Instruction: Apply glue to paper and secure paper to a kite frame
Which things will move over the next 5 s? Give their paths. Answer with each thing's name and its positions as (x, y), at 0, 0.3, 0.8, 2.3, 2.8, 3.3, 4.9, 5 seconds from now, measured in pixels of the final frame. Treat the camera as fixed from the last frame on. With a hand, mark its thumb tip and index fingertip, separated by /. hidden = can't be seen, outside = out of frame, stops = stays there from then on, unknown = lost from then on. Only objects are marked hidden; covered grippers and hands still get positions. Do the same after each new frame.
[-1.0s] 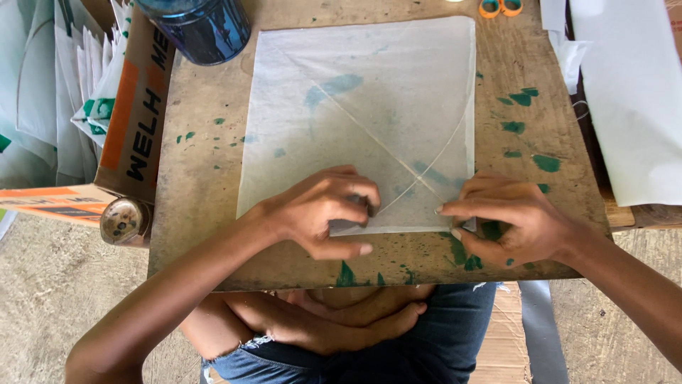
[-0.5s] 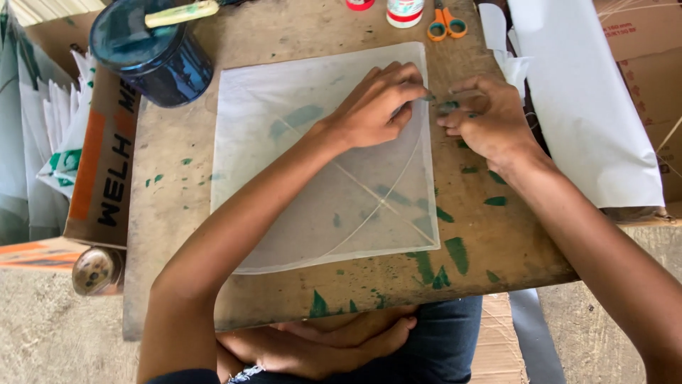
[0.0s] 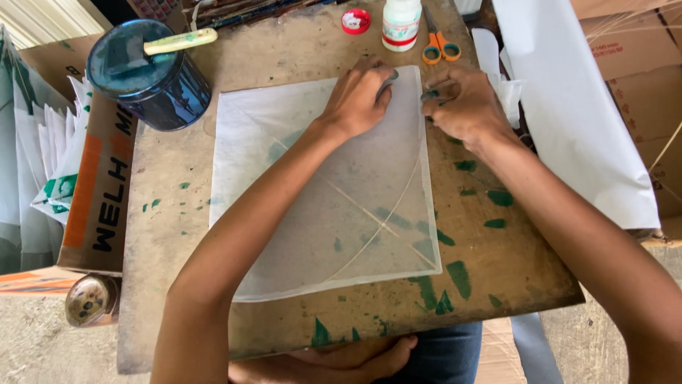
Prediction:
white paper kite with bamboo frame: (323, 181) (320, 190) (326, 200) (370, 223) (301, 172) (251, 136) (336, 167) (333, 174)
left hand: (389, 87)/(392, 81) (403, 82)/(399, 76) (404, 87)/(407, 78) unknown
right hand: (430, 112)/(426, 86) (429, 97)/(416, 71) (421, 93)/(413, 62) outside outside (429, 57)/outside (443, 139)/(433, 88) (441, 130)/(438, 80)

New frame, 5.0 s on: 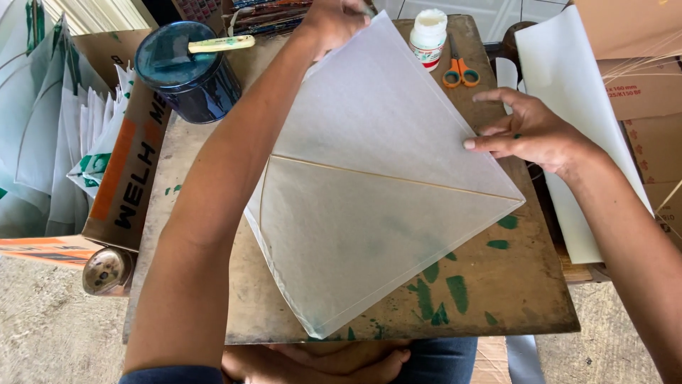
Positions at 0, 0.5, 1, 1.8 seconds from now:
white paper kite with bamboo frame: (365, 176) (364, 185) (365, 190) (347, 200)
left hand: (370, 19)/(368, 18) (371, 54)/(375, 56) (376, 62)/(378, 64) (430, 90)/(424, 98)
right hand: (471, 147)/(472, 100) (431, 140)/(433, 109) (435, 146)/(428, 124) (463, 128)/(457, 107)

